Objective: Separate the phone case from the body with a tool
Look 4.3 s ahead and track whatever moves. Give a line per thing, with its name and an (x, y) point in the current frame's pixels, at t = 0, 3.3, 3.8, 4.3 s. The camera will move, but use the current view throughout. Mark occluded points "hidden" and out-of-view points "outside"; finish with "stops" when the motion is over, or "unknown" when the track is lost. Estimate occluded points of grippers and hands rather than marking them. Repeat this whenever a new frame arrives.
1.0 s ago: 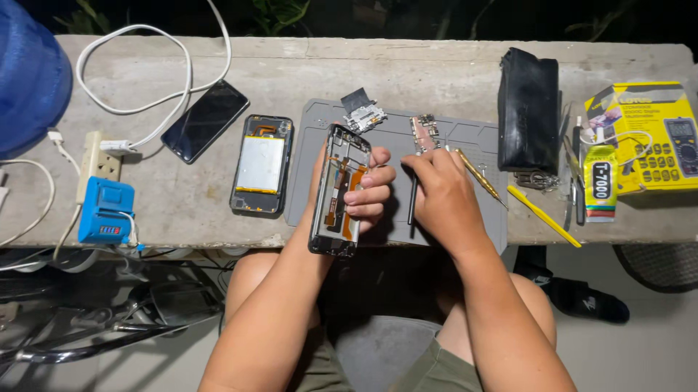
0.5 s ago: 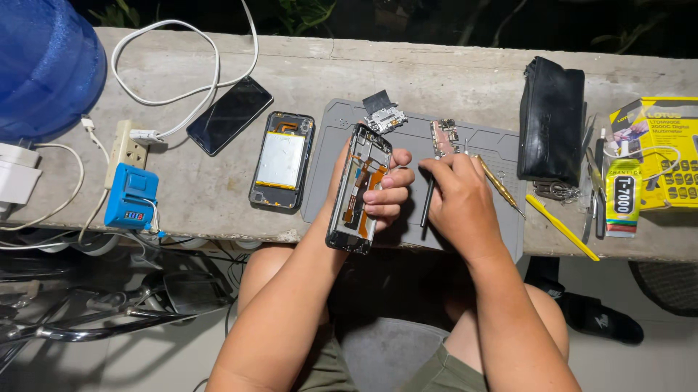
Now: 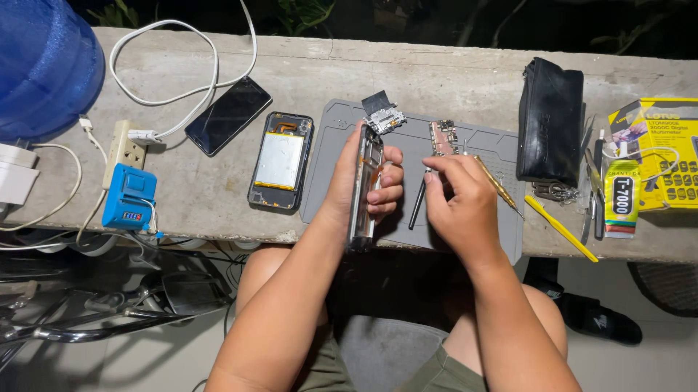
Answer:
black phone screen and frame assembly: (365, 188) hidden (380, 188) (380, 189)

